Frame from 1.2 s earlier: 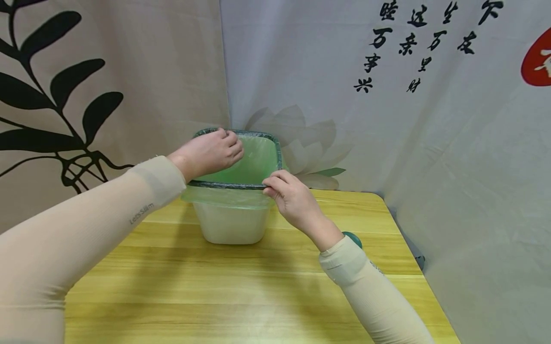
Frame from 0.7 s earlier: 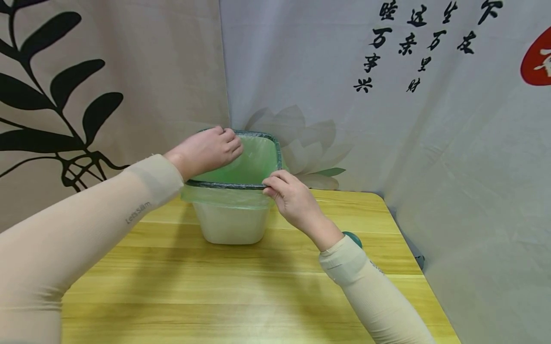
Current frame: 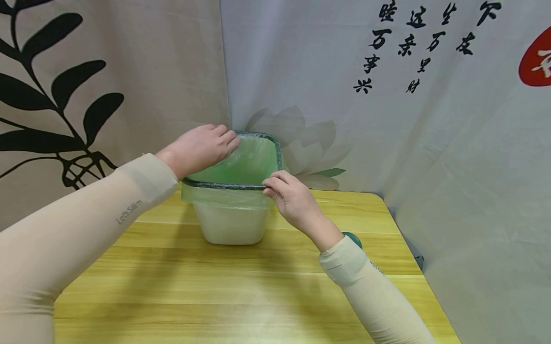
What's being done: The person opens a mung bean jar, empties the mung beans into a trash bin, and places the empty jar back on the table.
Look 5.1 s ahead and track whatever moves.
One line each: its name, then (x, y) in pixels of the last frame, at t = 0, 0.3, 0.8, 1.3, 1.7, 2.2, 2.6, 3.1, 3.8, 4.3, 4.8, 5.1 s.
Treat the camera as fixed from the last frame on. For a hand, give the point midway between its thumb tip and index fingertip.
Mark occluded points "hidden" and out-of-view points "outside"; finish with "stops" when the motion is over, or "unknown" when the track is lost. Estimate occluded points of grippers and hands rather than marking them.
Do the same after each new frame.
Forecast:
clear glass jar: (222, 160) (222, 157) (222, 155) (221, 152) (220, 147) (214, 141) (207, 138) (204, 139) (201, 140) (194, 141) (185, 147) (177, 154)
left hand: (221, 142) (219, 143) (216, 146) (218, 154) (219, 149) (216, 143) (213, 142) (208, 141) (206, 142) (199, 141) (191, 146) (184, 153)
right hand: (258, 190) (258, 190) (258, 190) (259, 190) (258, 190) (258, 190) (258, 189) (258, 189) (257, 181) (272, 179) (287, 183) (295, 186)

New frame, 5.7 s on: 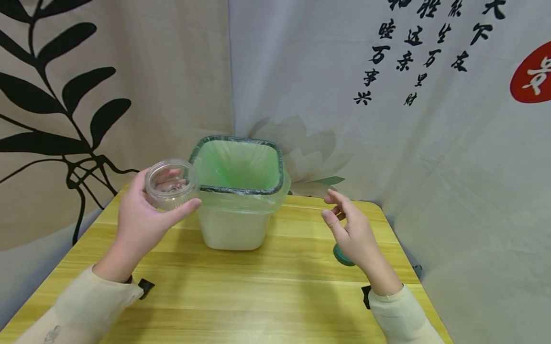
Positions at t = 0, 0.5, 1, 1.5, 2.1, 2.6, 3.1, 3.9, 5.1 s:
clear glass jar: (172, 185) (169, 197) (171, 206) (175, 222) (188, 233) (197, 239) (207, 248) (214, 255) (254, 264)
left hand: (180, 185) (178, 196) (179, 204) (182, 219) (195, 230) (203, 235) (212, 245) (218, 252) (255, 265)
right hand: (320, 202) (326, 209) (330, 215) (331, 222) (332, 233) (328, 239) (324, 245) (317, 253) (313, 264)

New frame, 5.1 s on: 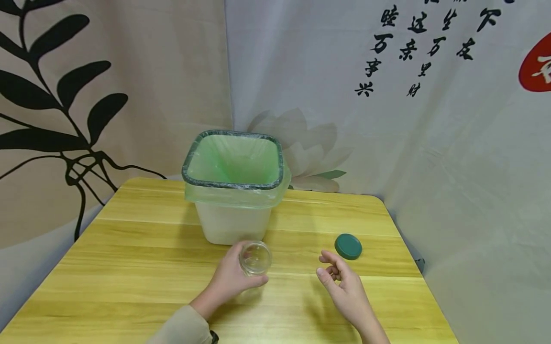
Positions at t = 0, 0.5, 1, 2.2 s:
clear glass jar: (255, 259) (266, 260) (281, 254) (291, 241)
left hand: (256, 260) (267, 261) (282, 255) (288, 244)

